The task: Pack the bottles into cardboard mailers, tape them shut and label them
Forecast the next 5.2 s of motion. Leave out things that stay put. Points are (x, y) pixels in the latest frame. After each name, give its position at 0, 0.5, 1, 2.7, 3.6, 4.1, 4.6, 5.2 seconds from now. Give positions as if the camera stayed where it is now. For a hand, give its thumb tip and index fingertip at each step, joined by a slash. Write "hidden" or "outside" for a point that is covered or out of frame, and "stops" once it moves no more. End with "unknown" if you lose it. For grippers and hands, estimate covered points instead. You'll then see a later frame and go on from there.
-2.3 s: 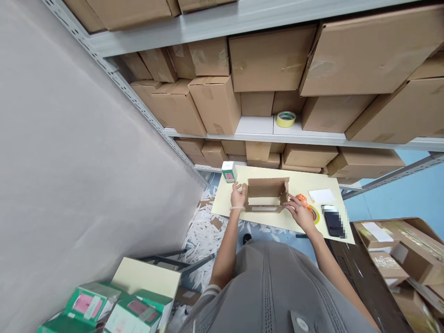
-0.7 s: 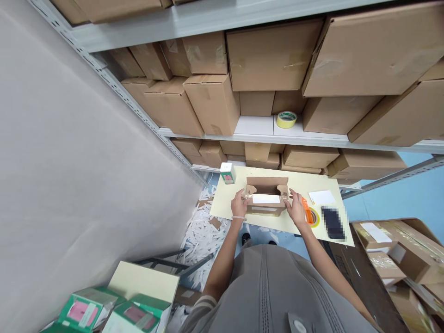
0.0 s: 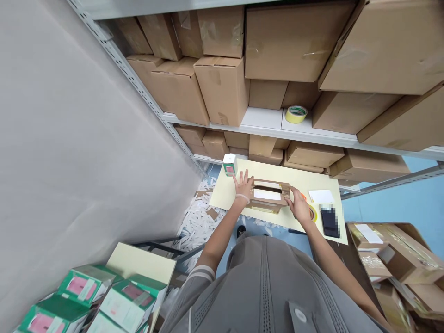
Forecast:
orange and blue tape dispenser: (309, 209) (309, 209) hidden (295, 185) (278, 195) (277, 193) stops
left hand: (250, 192)/(254, 177) (260, 197)/(260, 184) (269, 201)/(268, 188) (269, 201)/(267, 188) unknown

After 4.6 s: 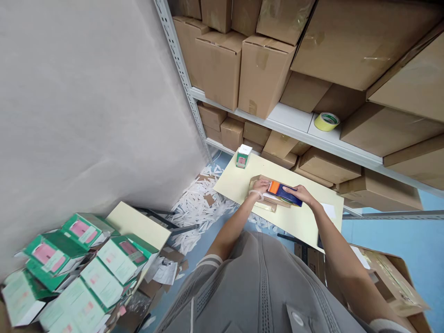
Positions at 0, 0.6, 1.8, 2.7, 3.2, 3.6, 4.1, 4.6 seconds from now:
brown cardboard mailer box: (267, 195) (268, 194) (267, 196) (273, 202) (275, 201) (279, 198) stops
orange and blue tape dispenser: (284, 193) (283, 192) (275, 192) (276, 195) (283, 193) (296, 196) (311, 200) (304, 222)
right hand: (283, 189)/(292, 198) (281, 188)/(289, 197) (271, 188)/(282, 194) (272, 188)/(282, 195) (280, 186)/(290, 193) unknown

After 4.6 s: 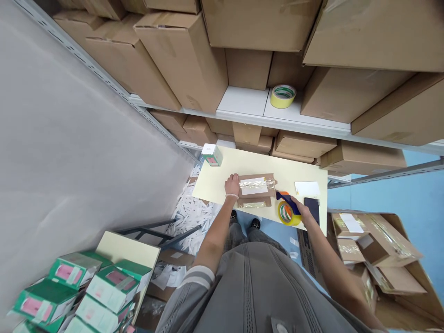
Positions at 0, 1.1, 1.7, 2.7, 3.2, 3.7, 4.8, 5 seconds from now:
brown cardboard mailer box: (256, 190) (255, 189) (254, 191) (252, 183) (248, 187) (220, 194) outside outside
right hand: (290, 195)/(290, 205) (267, 177)/(272, 179) (274, 178)/(272, 182) (278, 194)/(272, 193) (275, 194)/(271, 193) (242, 197)/(241, 192) outside/(69, 322) (53, 332)/(77, 309)

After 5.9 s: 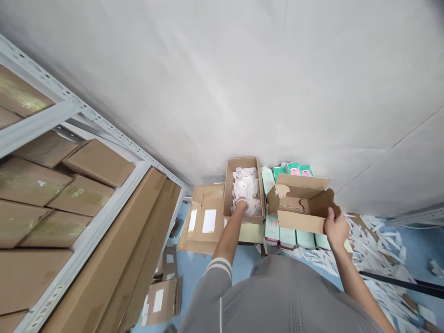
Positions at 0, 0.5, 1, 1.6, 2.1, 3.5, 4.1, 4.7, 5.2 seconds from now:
brown cardboard mailer box: (302, 204) (299, 202) (303, 204) (321, 211) outside outside outside outside outside
wad of white paper filler: hidden (270, 173) (305, 209) (330, 214) outside outside outside stops
right hand: (330, 210)/(331, 210) (330, 210)/(329, 207) (331, 211)/(329, 207) (368, 228)/(356, 231) outside unknown

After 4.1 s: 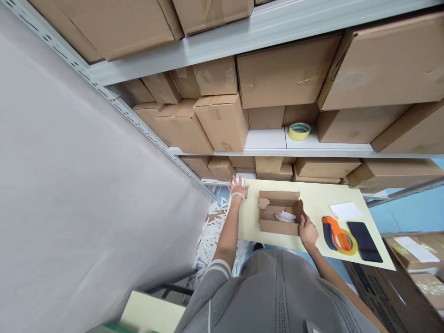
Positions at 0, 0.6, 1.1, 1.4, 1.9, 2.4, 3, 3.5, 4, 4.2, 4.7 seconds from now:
green and white bottle carton: (237, 186) (237, 195) (259, 203) (281, 209) stops
left hand: (247, 187)/(240, 176) (233, 194)/(228, 184) (243, 203)/(235, 193) (267, 208)/(261, 197) (268, 208)/(263, 197) (265, 214)/(268, 204) (264, 226)/(261, 207) (262, 215)/(261, 207) (260, 213)/(253, 197) (260, 210)/(260, 190) (279, 216)/(282, 207)
right hand: (302, 218)/(303, 217) (302, 218)/(301, 216) (303, 217)/(304, 221) (303, 215)/(303, 222) (307, 216)/(304, 226) (304, 216)/(305, 221) (312, 231)/(299, 217) (302, 222)/(302, 210) (300, 216)/(304, 207) (300, 216)/(304, 209) (301, 216)/(303, 211)

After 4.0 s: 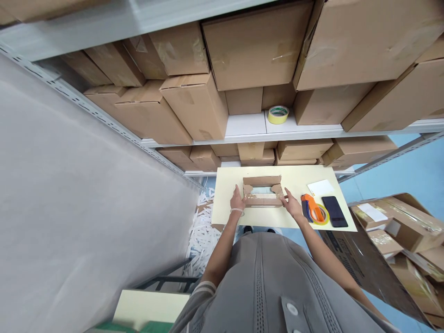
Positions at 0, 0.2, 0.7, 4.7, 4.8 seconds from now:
orange and blue tape dispenser: (314, 210) (314, 210) (314, 210) (256, 193) (255, 192)
left hand: (245, 199)/(237, 184) (244, 196)/(244, 177) (262, 199)/(264, 190) unknown
right hand: (281, 197)/(285, 189) (281, 197)/(284, 190) (282, 197)/(284, 192) (253, 183)/(264, 190) (253, 183)/(264, 190)

